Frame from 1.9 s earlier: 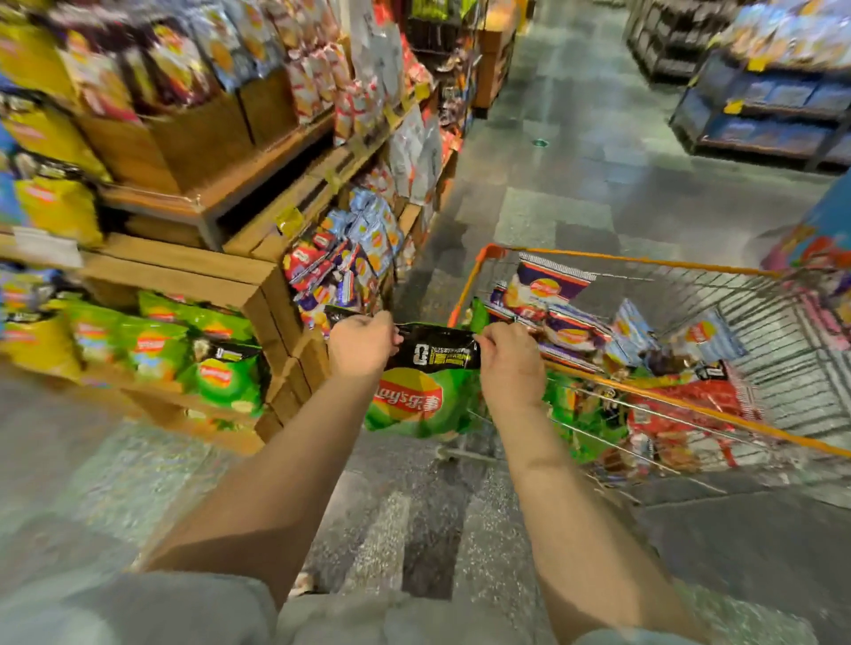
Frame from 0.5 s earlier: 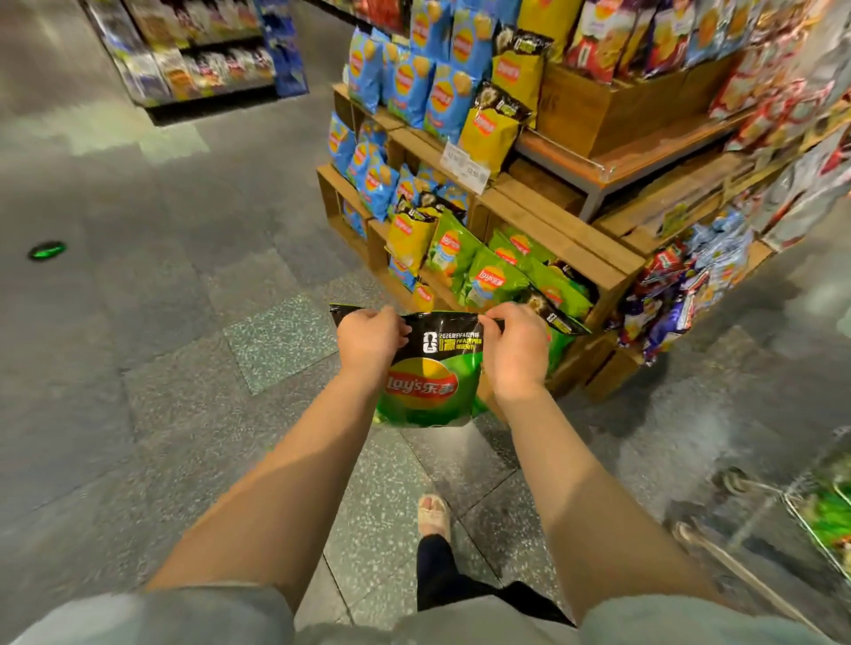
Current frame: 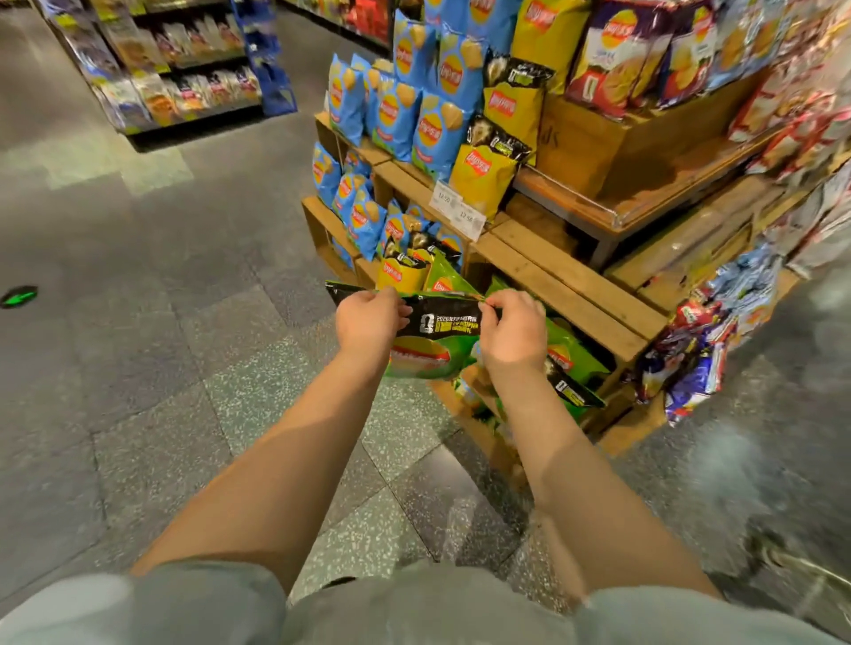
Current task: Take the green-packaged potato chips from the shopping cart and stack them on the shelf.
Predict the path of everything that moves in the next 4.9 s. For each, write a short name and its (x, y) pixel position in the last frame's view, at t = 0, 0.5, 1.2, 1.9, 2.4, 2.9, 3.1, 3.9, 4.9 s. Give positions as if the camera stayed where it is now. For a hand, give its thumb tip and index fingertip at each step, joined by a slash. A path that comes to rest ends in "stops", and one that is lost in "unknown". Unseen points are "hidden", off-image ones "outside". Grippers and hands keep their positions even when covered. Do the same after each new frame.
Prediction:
green Lay's chip bag with black top: (425, 335) (412, 270) (515, 195) (559, 157) (578, 113) (572, 134) stops
left hand: (386, 296)/(402, 305) (396, 212)/(404, 217) (514, 146)/(518, 150) (568, 98)/(568, 105) (586, 58)/(585, 63) (582, 81)/(582, 89) (579, 84)/(583, 91) (548, 127)/(556, 110) (551, 139)/(561, 110)
right hand: (487, 301)/(488, 301) (449, 226)/(446, 234) (560, 159)/(555, 161) (611, 115)/(610, 121) (624, 74)/(626, 77) (614, 100)/(619, 103) (614, 107)/(633, 102) (581, 145)/(618, 126) (568, 137)/(601, 117)

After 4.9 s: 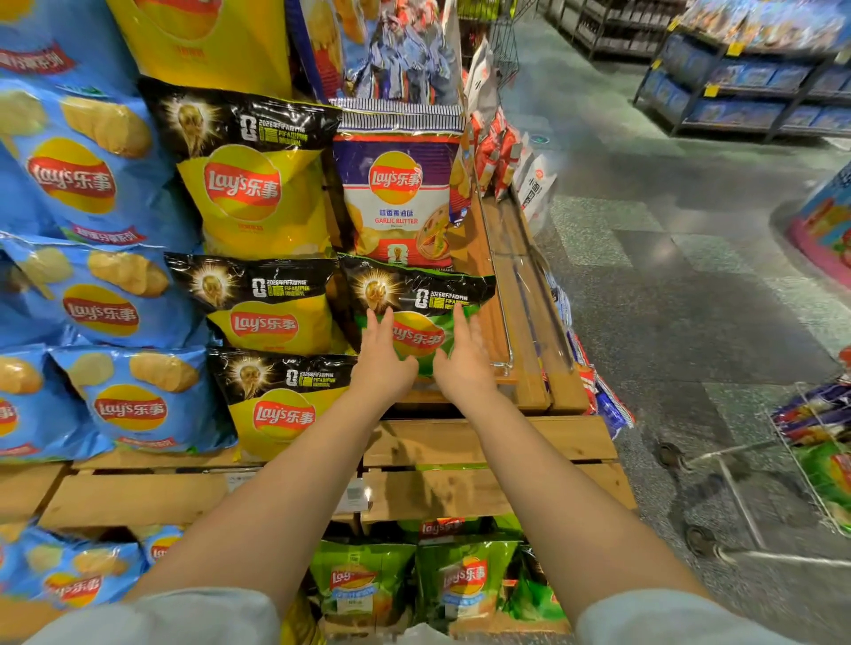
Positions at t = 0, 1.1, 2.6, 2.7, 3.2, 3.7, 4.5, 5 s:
left hand: (411, 355)/(384, 304) (395, 328)/(378, 292) (413, 382)/(382, 331) (420, 401)/(396, 349) (508, 489)/(502, 423) outside/(706, 562) outside outside
right hand: (440, 348)/(459, 300) (429, 325)/(457, 270) (468, 385)/(495, 340) (472, 400)/(500, 356) (534, 484)/(573, 445) outside/(800, 613) outside outside

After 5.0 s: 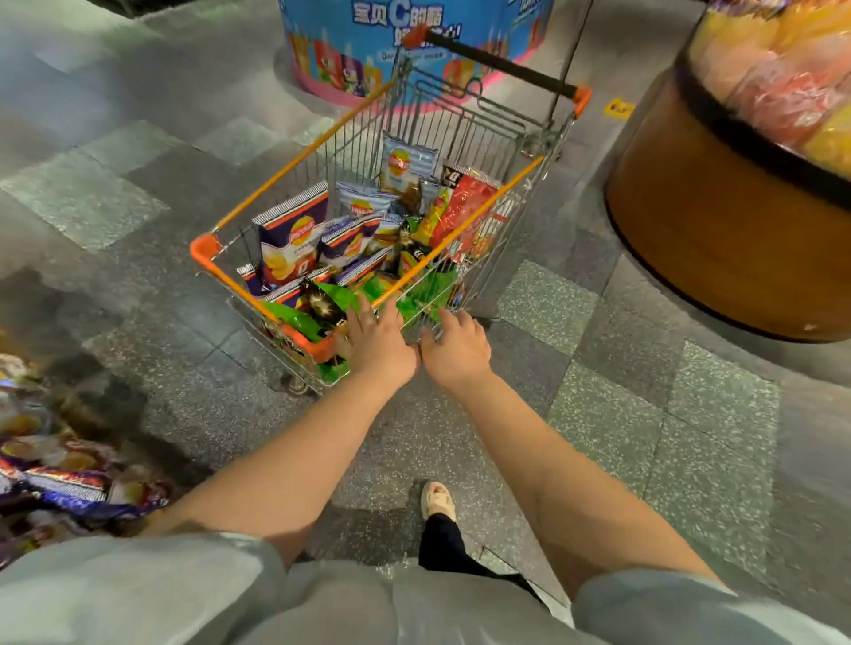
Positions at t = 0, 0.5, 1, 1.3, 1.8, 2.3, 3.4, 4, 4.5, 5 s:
green Lay's chip bag with black top: (299, 332) (299, 332) (299, 332) (314, 336) (319, 345) (318, 332) (315, 275) (316, 181) (304, 332) outside
left hand: (407, 340)/(387, 292) (357, 261)/(328, 242) (316, 275)/(300, 277) (301, 306)/(306, 312) (299, 323)/(301, 334) (297, 311)/(300, 316) (281, 212)/(289, 210) (266, 129)/(233, 107) (224, 312)/(216, 318) outside
right hand: (424, 328)/(441, 306) (390, 233)/(397, 215) (339, 242)/(342, 231) (340, 269)/(339, 259) (350, 292)/(347, 286) (343, 289)/(344, 290) (336, 218)/(331, 213) (348, 69)/(337, 61) (293, 190)/(285, 208) outside

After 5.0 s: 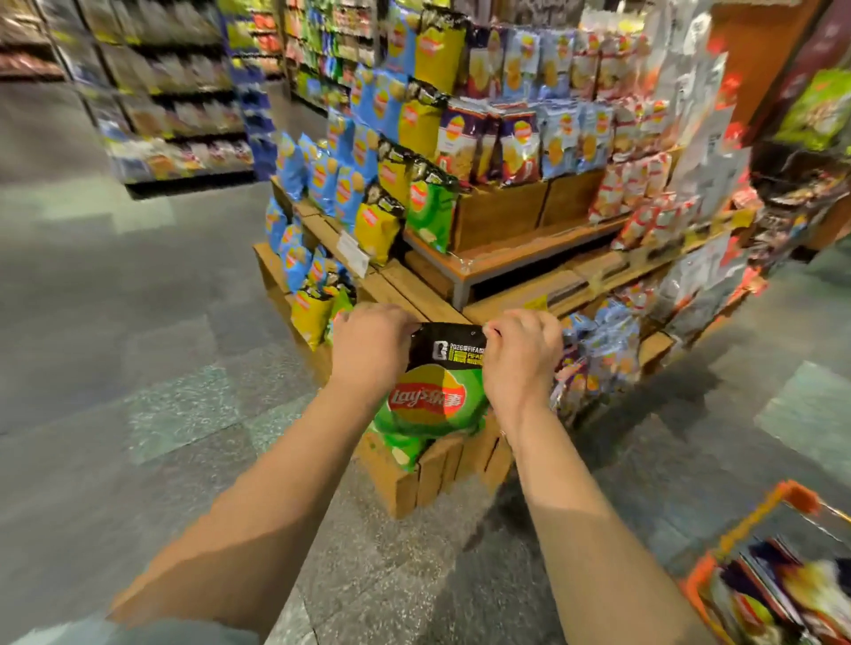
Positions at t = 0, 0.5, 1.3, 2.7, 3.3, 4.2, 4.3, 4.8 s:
green Lay's chip bag with black top: (431, 390) (302, 326) (333, 228) (399, 245) (401, 246) (394, 252) (395, 253) (398, 258)
left hand: (408, 318)/(414, 314) (278, 262)/(285, 264) (328, 184)/(332, 190) (406, 213)/(409, 220) (402, 213)/(412, 213) (395, 219)/(400, 224) (397, 218)/(398, 223) (407, 217)/(412, 224)
right hand: (488, 328)/(487, 333) (342, 267)/(342, 269) (365, 198)/(367, 202) (420, 232)/(420, 231) (425, 229)/(430, 234) (406, 237)/(406, 236) (407, 243)/(408, 236) (419, 239)/(422, 238)

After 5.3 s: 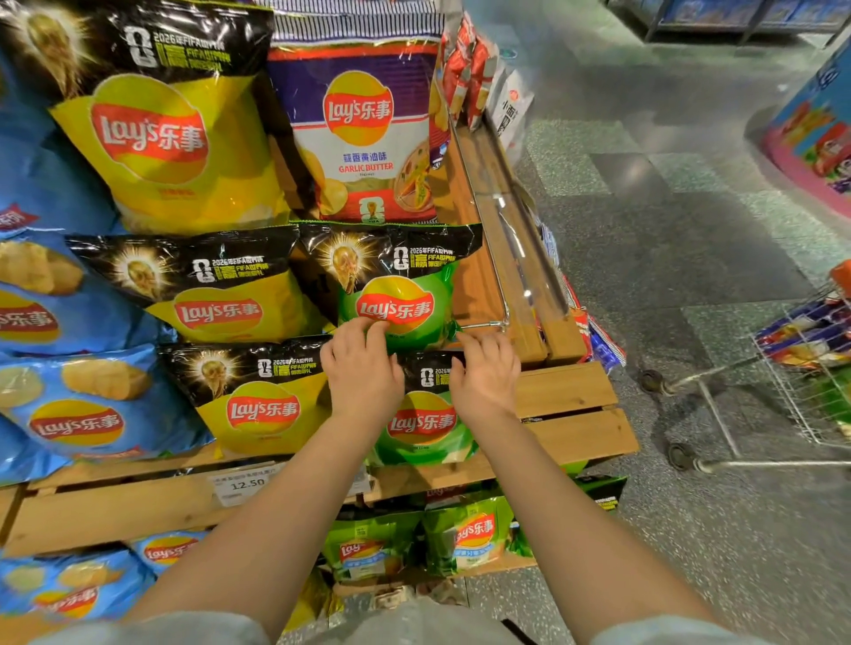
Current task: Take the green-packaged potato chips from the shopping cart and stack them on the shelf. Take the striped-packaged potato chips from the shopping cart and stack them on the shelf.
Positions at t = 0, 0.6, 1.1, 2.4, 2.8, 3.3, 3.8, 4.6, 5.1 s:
left hand: (391, 351)/(376, 319) (504, 430)/(511, 363) (814, 523)/outside outside outside (778, 113)/(776, 76) (691, 65)/(689, 23) (593, 30)/outside (687, 76)/(691, 54)
right hand: (456, 362)/(462, 336) (527, 413)/(541, 373) outside outside outside (777, 106)/(764, 89) (692, 57)/(680, 37) (596, 12)/outside (690, 73)/(673, 64)

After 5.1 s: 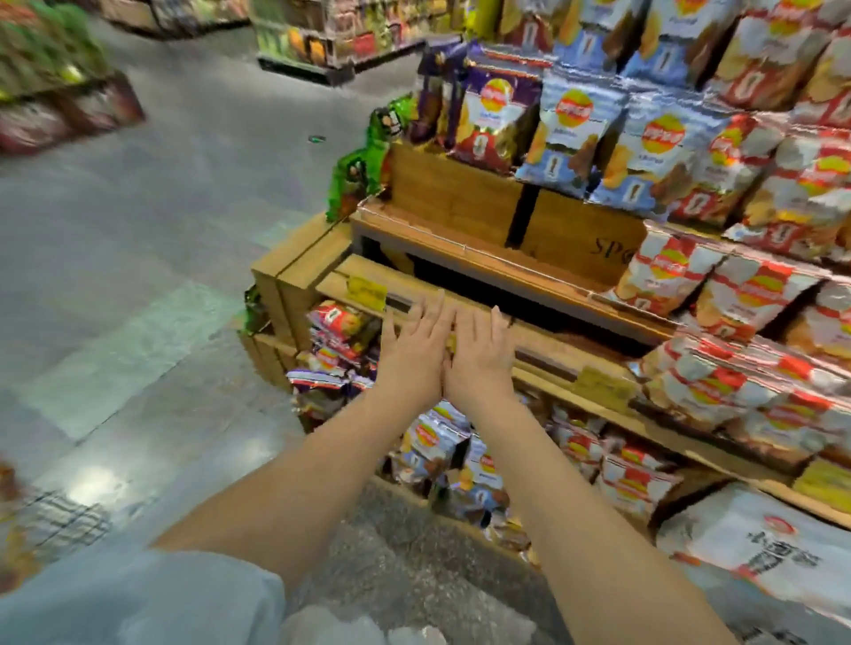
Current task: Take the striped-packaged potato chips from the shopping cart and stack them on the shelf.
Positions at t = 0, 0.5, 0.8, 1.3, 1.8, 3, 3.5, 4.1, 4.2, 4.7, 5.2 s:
wire shopping cart with orange trim: (40, 532) (40, 532) (40, 532) (40, 532) outside outside stops
left hand: (450, 354)/(451, 294) (136, 507)/(100, 435) outside outside outside (294, 384)/(287, 316) (37, 459)/(17, 401) outside outside outside outside
right hand: (446, 342)/(462, 304) (146, 495)/(138, 437) outside outside outside (297, 404)/(328, 354) (57, 480)/(97, 419) outside outside outside outside

